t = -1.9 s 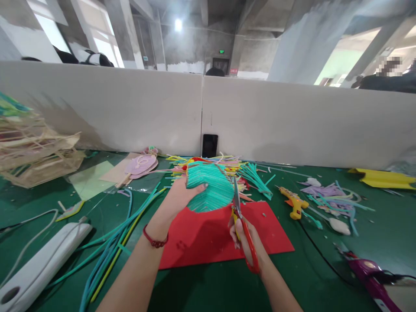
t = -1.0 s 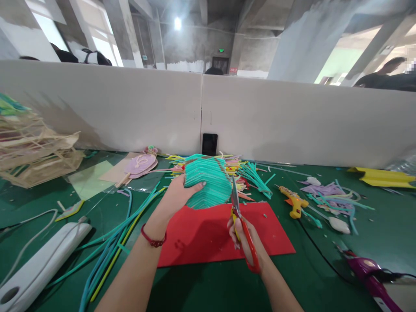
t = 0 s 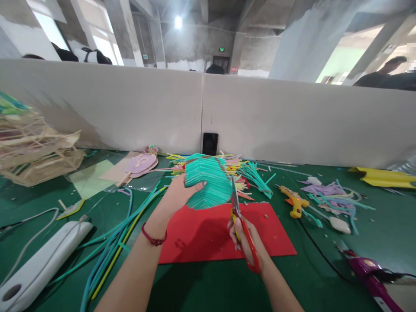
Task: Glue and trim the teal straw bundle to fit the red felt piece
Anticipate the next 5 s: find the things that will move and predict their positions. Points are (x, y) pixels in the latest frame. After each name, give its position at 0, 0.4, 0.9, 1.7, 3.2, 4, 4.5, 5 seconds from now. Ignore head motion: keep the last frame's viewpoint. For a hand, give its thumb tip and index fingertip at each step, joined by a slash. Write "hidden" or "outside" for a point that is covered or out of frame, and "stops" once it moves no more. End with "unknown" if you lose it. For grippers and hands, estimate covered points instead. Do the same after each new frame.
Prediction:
teal straw bundle sheet: (208, 182) (209, 182) (204, 182) (205, 184) (205, 186) (203, 186) stops
left hand: (207, 181)/(205, 177) (207, 181)/(205, 175) (201, 175)/(199, 171) (203, 177)/(201, 173) (203, 179)/(204, 174) (202, 178)/(200, 173) (204, 183)/(203, 176) (189, 166)/(201, 172)

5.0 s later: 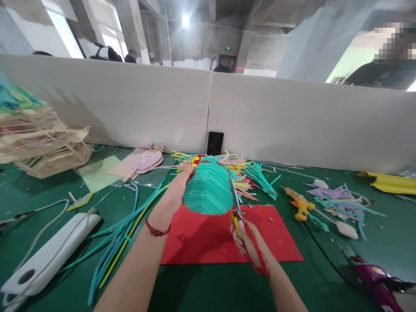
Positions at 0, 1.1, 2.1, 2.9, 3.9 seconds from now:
teal straw bundle sheet: (209, 186) (212, 187) (209, 187) (210, 190) (219, 187)
left hand: (196, 163)/(207, 170) (212, 183)/(212, 174) (209, 183)/(209, 173) (210, 185)/(212, 177) (217, 181)/(214, 172)

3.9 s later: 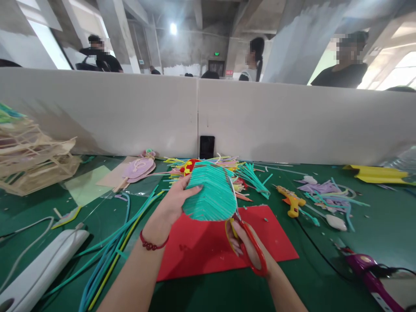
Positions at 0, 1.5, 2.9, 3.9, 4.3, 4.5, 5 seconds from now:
teal straw bundle sheet: (211, 192) (211, 195) (218, 197) (212, 197) stops
left hand: (207, 186)/(206, 177) (208, 185)/(209, 183) (213, 187)/(213, 186) stops

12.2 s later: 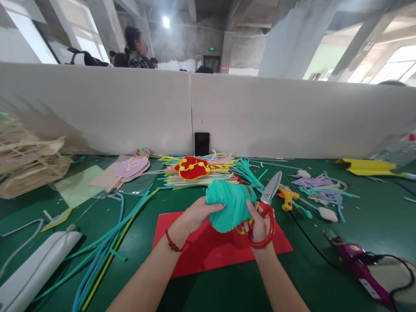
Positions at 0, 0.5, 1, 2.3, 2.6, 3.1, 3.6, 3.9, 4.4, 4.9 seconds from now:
teal straw bundle sheet: (229, 205) (227, 201) (257, 196) (250, 198) (242, 197) (234, 196) (227, 202) (225, 202) (224, 205) (226, 201)
red-handled scissors: hidden (260, 211) (285, 216) (280, 212) (277, 212) (269, 210) (260, 211) (257, 210) stops
red felt rectangle: (218, 238) (218, 238) hidden (214, 226) stops
left hand: (228, 206)/(229, 202) (215, 195)/(218, 197) unknown

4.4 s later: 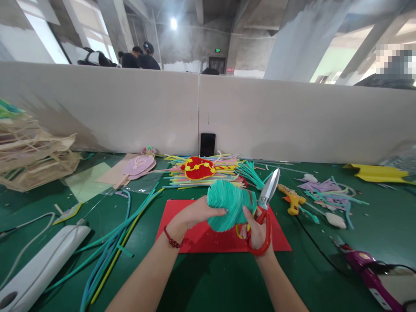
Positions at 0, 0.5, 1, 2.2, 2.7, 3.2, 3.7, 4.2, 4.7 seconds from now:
teal straw bundle sheet: (230, 205) (232, 202) (235, 204) (200, 176) (211, 182) stops
red-handled scissors: (261, 212) (262, 212) (260, 212) (233, 219) (236, 218) stops
left hand: (231, 211)/(232, 198) (235, 206)/(232, 201) (238, 215)/(235, 208) (208, 180)/(204, 171) (218, 188)/(213, 179) stops
right hand: (243, 207)/(248, 217) (243, 206)/(248, 218) (241, 206)/(248, 222) (229, 217)/(224, 229) (231, 215)/(225, 229) (231, 214)/(227, 229) (233, 214)/(228, 228) (229, 216)/(232, 232) (233, 216)/(229, 227)

